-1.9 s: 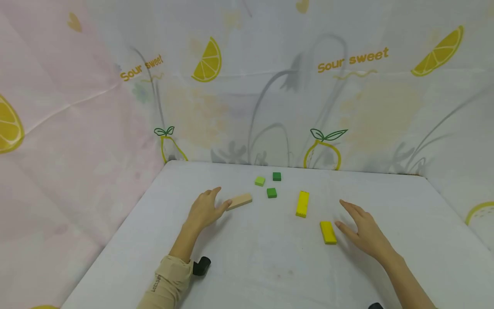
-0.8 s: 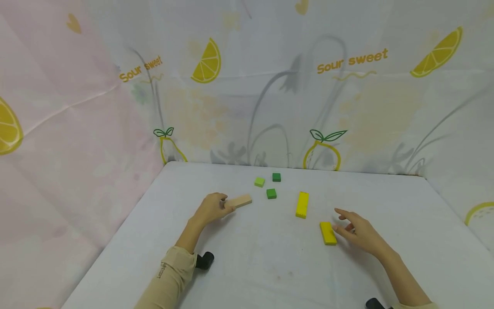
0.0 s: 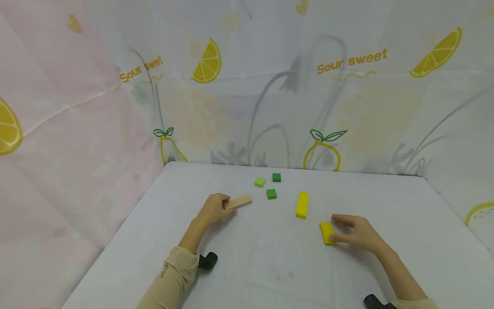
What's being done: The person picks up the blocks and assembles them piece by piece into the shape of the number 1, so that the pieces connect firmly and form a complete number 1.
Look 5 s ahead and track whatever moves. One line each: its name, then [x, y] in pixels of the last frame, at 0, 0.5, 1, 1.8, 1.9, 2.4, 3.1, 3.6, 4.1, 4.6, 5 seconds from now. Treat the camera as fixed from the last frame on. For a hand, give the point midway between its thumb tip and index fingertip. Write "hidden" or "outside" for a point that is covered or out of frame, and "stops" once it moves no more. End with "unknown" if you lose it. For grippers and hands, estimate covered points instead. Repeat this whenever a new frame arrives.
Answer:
plain wooden block: [239, 202] [239, 202] [239, 202] [238, 202] [238, 202] [240, 203] [251, 204] [256, 210] [261, 218] [271, 227] [272, 228]
left hand: [229, 205] [227, 207] [226, 207] [225, 208] [225, 208] [226, 207] [237, 209] [242, 214] [248, 222] [255, 229] [256, 231]

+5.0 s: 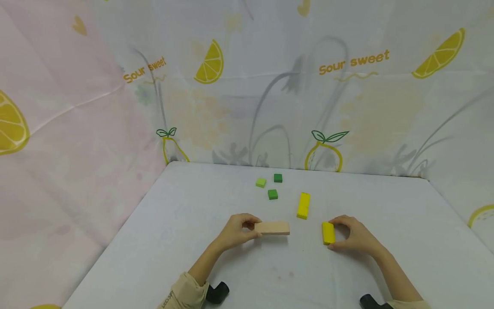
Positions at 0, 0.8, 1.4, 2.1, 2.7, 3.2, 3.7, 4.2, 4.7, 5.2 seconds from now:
plain wooden block: [272, 228] [280, 240] [282, 246] [284, 251] stops
yellow rectangular block: [329, 233] [328, 231] [322, 228] [309, 229] [299, 230] [294, 230] [292, 231] [289, 231] stops
left hand: [257, 231] [265, 242] [267, 248] [270, 252] stops
right hand: [325, 236] [325, 234] [320, 232] [307, 232] [295, 234] [291, 233] [289, 234] [287, 233] stops

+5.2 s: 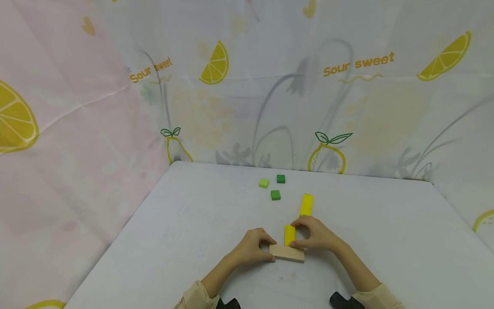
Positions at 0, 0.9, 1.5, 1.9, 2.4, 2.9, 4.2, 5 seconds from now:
right hand: [287, 237] [288, 236] [286, 236] [285, 236] [286, 236] [288, 232] [296, 221] [302, 212]

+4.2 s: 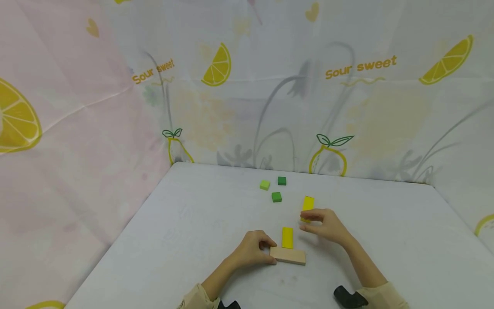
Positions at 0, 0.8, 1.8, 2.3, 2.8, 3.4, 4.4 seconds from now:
right hand: [297, 223] [303, 214] [310, 207] [311, 206] [311, 206] [309, 207] [304, 209]

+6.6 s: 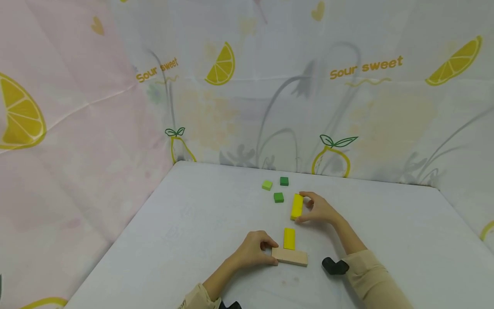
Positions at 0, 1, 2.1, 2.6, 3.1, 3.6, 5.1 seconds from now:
yellow rectangular block: [297, 207] [290, 206] [289, 207] [288, 208] [287, 211] [287, 212] [287, 215]
right hand: [293, 207] [288, 207] [287, 207] [286, 208] [284, 210] stops

